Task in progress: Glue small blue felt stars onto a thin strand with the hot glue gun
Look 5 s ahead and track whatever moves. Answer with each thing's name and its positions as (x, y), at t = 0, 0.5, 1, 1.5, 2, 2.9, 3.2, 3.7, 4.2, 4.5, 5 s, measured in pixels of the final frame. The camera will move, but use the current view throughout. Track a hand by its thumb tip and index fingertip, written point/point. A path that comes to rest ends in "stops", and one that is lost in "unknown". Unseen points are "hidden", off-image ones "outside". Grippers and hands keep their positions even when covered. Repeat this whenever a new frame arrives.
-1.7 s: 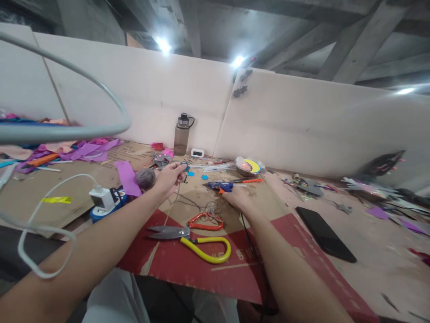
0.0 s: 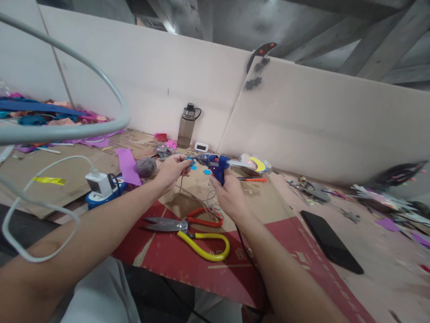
blue hot glue gun: (218, 165) (218, 165) (220, 164) (218, 164) (233, 181) (246, 189) stops
small blue felt star: (189, 161) (190, 160) (190, 161) (189, 160) (193, 158) (197, 164) (198, 166) (198, 167) (197, 170) stops
thin gray strand: (205, 206) (205, 206) (204, 206) (205, 205) (207, 204) (210, 204) (210, 202) (210, 203) (209, 202) (212, 202) (214, 201)
left hand: (194, 160)/(189, 163) (193, 160)/(189, 163) (192, 161)/(187, 163) (192, 161)/(188, 162) (195, 159)/(189, 161) (202, 164)/(195, 164) (202, 164)/(197, 165) (199, 165)/(199, 166) (199, 169)/(199, 169) (205, 170)/(202, 169) (204, 172)/(200, 170)
right hand: (212, 176)/(211, 166) (212, 176)/(211, 165) (213, 175)/(212, 171) (214, 175)/(214, 166) (231, 181)/(240, 187) (207, 175)/(205, 172) (203, 176)/(203, 178) (205, 175)/(201, 169) (205, 174)/(201, 175) (210, 168)/(210, 172) (212, 171)/(210, 180)

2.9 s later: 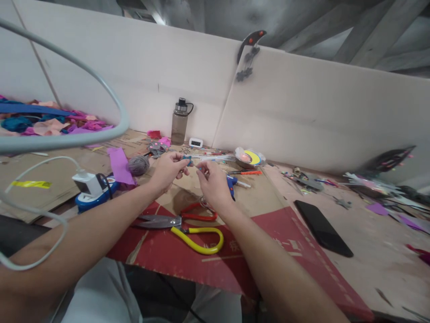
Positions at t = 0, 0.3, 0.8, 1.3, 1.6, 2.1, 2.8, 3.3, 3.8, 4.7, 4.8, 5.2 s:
small blue felt star: (188, 160) (189, 162) (189, 163) (189, 166) (193, 166) (191, 167) (190, 168) (191, 168) (195, 171) stops
left hand: (193, 160)/(187, 160) (193, 160)/(188, 161) (191, 161)/(190, 162) (191, 165)/(191, 165) (197, 166)/(194, 165) (196, 168)/(192, 166) (193, 170)/(191, 166) (195, 169)/(192, 167) (201, 173)/(199, 168) (205, 175)/(202, 172) (203, 175)/(201, 173) (199, 175)/(198, 172)
right hand: (198, 171)/(197, 168) (195, 171)/(195, 174) (197, 171)/(193, 164) (197, 170)/(193, 171) (202, 163)/(202, 167) (204, 166)/(203, 176) (203, 175)/(203, 178) (203, 169)/(202, 172) (203, 166)/(202, 174) (204, 166)/(202, 175) (205, 165)/(202, 175) (206, 168)/(206, 169)

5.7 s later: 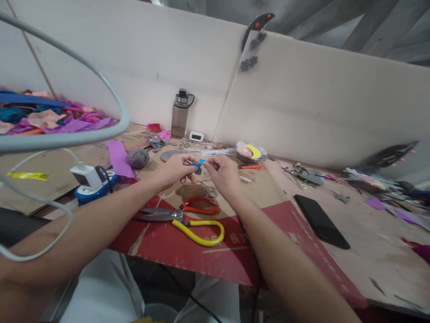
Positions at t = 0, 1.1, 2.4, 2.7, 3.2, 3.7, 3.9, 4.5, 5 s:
thin gray strand: (209, 191) (209, 192) (210, 192) (210, 192) (206, 193) (205, 192) (205, 192) (197, 185) (194, 184)
left hand: (201, 169)/(201, 166) (205, 168)/(203, 168) (204, 166)/(201, 166) (206, 169)/(202, 167) (200, 165)/(198, 168) (197, 159)/(195, 164) (196, 160)/(196, 163) (198, 159)/(194, 162) (192, 155)/(193, 158)
right hand: (205, 163)/(205, 168) (203, 163)/(204, 169) (203, 166)/(203, 172) (205, 166)/(205, 173) (201, 169)/(201, 172) (202, 165)/(198, 165) (202, 166)/(195, 163) (199, 169)/(194, 166) (198, 169)/(192, 159)

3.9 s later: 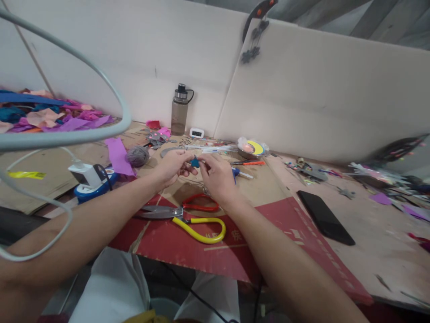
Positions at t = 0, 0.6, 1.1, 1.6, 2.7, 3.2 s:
thin gray strand: (206, 189) (197, 182) (194, 182) (194, 182) (194, 182) (203, 187)
right hand: (202, 163)/(195, 160) (199, 165)/(194, 163) (198, 166)/(192, 156) (201, 166)/(193, 155) (202, 166)/(194, 151) (202, 161)/(200, 151)

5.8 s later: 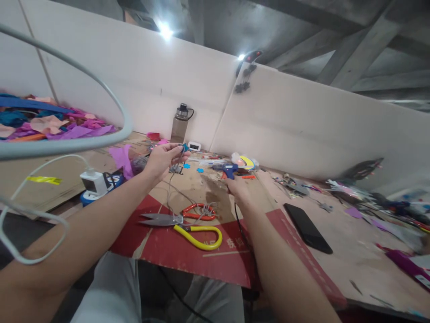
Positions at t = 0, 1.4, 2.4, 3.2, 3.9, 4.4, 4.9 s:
blue hot glue gun: (228, 170) (214, 160) (213, 160) (212, 161) (222, 171) (230, 184) (230, 184)
small blue felt star: (185, 148) (187, 153) (185, 152) (185, 152) (186, 154) (193, 161) (195, 163)
thin gray strand: (191, 202) (190, 200) (191, 201) (191, 201) (191, 202) (183, 192) (203, 207)
left hand: (184, 146)/(183, 148) (186, 150)/(186, 152) (186, 148)/(185, 151) (187, 148)/(185, 150) (187, 151)/(184, 152) (190, 160)/(191, 161) (195, 160)/(193, 162)
right hand: (224, 177)/(224, 179) (209, 170)/(209, 159) (207, 171)/(208, 160) (207, 172)/(207, 162) (219, 178)/(224, 180) (190, 169)/(202, 163) (199, 164)/(200, 170)

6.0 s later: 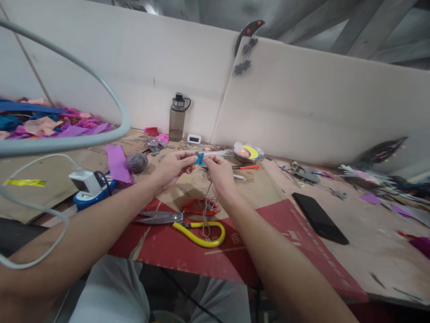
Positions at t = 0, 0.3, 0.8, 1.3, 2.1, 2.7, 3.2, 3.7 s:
blue hot glue gun: (229, 177) (229, 177) (229, 177) (229, 177) (229, 177) (229, 177) (229, 177) (223, 170)
small blue felt star: (200, 159) (200, 160) (196, 163) (196, 165) (193, 164) (194, 162) (182, 153) (183, 154)
left hand: (200, 158)/(199, 158) (200, 161)/(199, 160) (198, 161)/(195, 162) (199, 162)/(195, 163) (195, 163)/(191, 165) (195, 161)/(191, 162) (185, 150)/(178, 152) (187, 152)/(180, 153)
right hand: (204, 156)/(203, 161) (204, 159)/(204, 163) (200, 162)/(200, 165) (199, 164)/(200, 166) (197, 164)/(201, 168) (200, 163)/(203, 166) (220, 156)/(217, 163) (219, 174)/(222, 175)

